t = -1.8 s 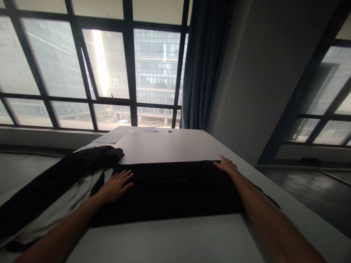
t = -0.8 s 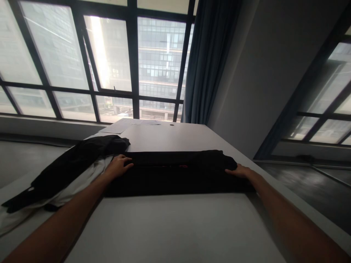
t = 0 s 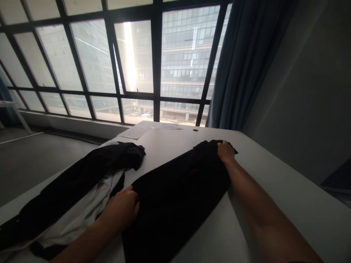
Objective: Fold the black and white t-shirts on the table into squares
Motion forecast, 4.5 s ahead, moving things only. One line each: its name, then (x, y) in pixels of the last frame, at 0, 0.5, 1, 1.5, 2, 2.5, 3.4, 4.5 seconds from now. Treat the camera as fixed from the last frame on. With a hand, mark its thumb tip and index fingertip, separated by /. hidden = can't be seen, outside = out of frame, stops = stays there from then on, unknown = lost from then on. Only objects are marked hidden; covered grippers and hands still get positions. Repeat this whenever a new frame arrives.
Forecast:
black t-shirt with red print: (178, 190) (174, 199) (186, 223) (220, 256) outside outside (223, 233) (221, 256)
left hand: (137, 204)/(136, 209) (135, 189)/(136, 183) (138, 231)/(149, 198) outside outside outside (178, 223)/(177, 208) (182, 259)/(176, 220)
right hand: (218, 149)/(217, 147) (214, 193)/(204, 183) (246, 245)/(230, 241) (263, 234)/(253, 228) outside/(253, 258) unknown

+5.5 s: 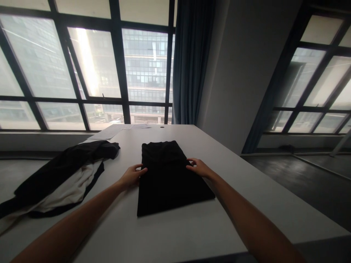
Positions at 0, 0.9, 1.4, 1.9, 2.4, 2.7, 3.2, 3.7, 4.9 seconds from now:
black t-shirt with red print: (169, 178) (168, 175) (168, 176) (169, 174) (166, 177) (160, 164) (159, 162) (157, 165) (163, 182)
left hand: (149, 167)/(145, 165) (153, 176)/(155, 168) (149, 183)/(152, 173) (141, 185)/(149, 186) (138, 186)/(141, 189) (132, 157)/(137, 158) (134, 161)/(135, 152) (152, 175)/(156, 167) (154, 178)/(157, 171)
right hand: (187, 167)/(186, 160) (185, 165)/(183, 157) (185, 170)/(184, 163) (197, 179)/(187, 170) (194, 177)/(189, 177) (184, 152)/(181, 156) (180, 157)/(178, 147) (167, 169)/(165, 161) (174, 178)/(172, 166)

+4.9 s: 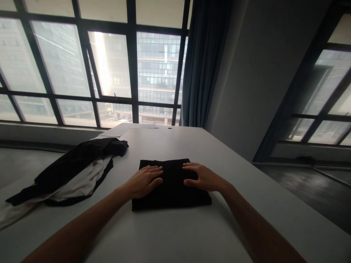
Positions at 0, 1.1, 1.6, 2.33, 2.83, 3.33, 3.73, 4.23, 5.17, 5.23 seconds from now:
black t-shirt with red print: (171, 185) (167, 184) (166, 185) (168, 184) (215, 171) (236, 174) (258, 177) (264, 179) stops
black Nike t-shirt: (74, 161) (74, 161) (74, 161) (74, 161) (74, 161) (74, 161) (74, 161) (74, 161) (132, 162) (146, 174)
left hand: (162, 181)/(165, 173) (156, 172)/(154, 164) (167, 184)/(166, 171) (153, 176)/(151, 168) (151, 174)/(152, 170) (151, 178)/(153, 174) (151, 179)/(153, 174) (151, 180)/(153, 174) (155, 169)/(159, 159) (155, 179)/(159, 166)
right hand: (183, 183)/(181, 169) (178, 170)/(185, 164) (172, 175)/(176, 166) (188, 165)/(195, 163) (236, 161)/(235, 159) unknown

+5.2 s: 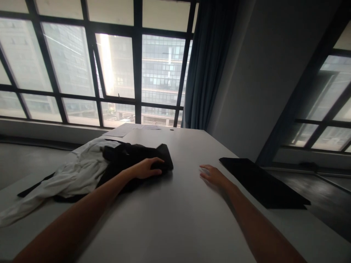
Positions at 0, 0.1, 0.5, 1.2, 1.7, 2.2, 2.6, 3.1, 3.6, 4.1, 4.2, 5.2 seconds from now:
black Nike t-shirt: (137, 162) (150, 174) (161, 179) (170, 165) (170, 166) (169, 180) (170, 189) (164, 191) (160, 189) (167, 171) (169, 167) (174, 176)
left hand: (158, 169)/(162, 160) (158, 179)/(161, 166) (153, 187)/(156, 174) (138, 177)/(139, 167) (123, 176)/(121, 174) (117, 147)/(117, 151) (134, 178)/(134, 168) (127, 183)/(130, 166) (126, 181)/(129, 166) (135, 170)/(135, 161) (137, 170)/(138, 160) (109, 188)/(119, 181)
right hand: (201, 174)/(199, 167) (199, 175)/(196, 167) (190, 176)/(187, 169) (207, 173)/(207, 170) (222, 178)/(220, 178) (222, 150)/(217, 149) (204, 184)/(201, 171) (189, 164)/(189, 159) (189, 167)/(191, 161) (184, 165)/(189, 159) (185, 160)/(190, 156) unknown

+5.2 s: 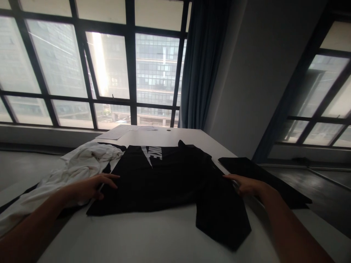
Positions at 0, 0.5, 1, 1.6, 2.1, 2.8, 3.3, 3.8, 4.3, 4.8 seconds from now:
black Nike t-shirt: (173, 180) (171, 182) (169, 175) (168, 175) (169, 176) (167, 173) (167, 174) (169, 180) (165, 199) (164, 195)
left hand: (101, 197)/(112, 189) (110, 184)/(111, 185) (119, 178)/(119, 173) (115, 173)/(112, 179) (113, 183)/(115, 171) (130, 187)/(133, 175) (126, 187)/(129, 174) (128, 189)/(131, 177) (123, 173)/(123, 166) (118, 169)/(120, 167)

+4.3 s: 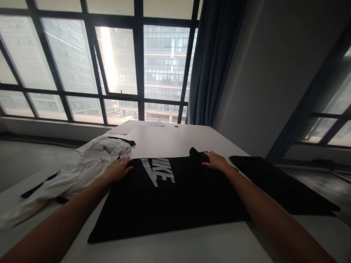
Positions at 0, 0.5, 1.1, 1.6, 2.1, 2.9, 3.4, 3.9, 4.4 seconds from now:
black Nike t-shirt: (173, 194) (172, 191) (171, 198) (173, 198) (173, 201) (176, 178) (176, 166) (177, 166) (176, 169)
left hand: (133, 167)/(133, 160) (128, 163)/(129, 161) (125, 170)/(128, 169) (128, 165)/(128, 165) (134, 172)/(134, 176) (139, 178)/(138, 166) (128, 170)/(123, 167) (125, 168)/(123, 166) (125, 174)/(122, 170)
right hand: (203, 164)/(204, 154) (210, 141)/(208, 140) (215, 179)/(211, 171) (220, 169)/(214, 169) (213, 176)/(213, 174) (208, 182)/(209, 171) (231, 174)/(232, 169) (238, 170)/(234, 166) (237, 176)/(234, 171)

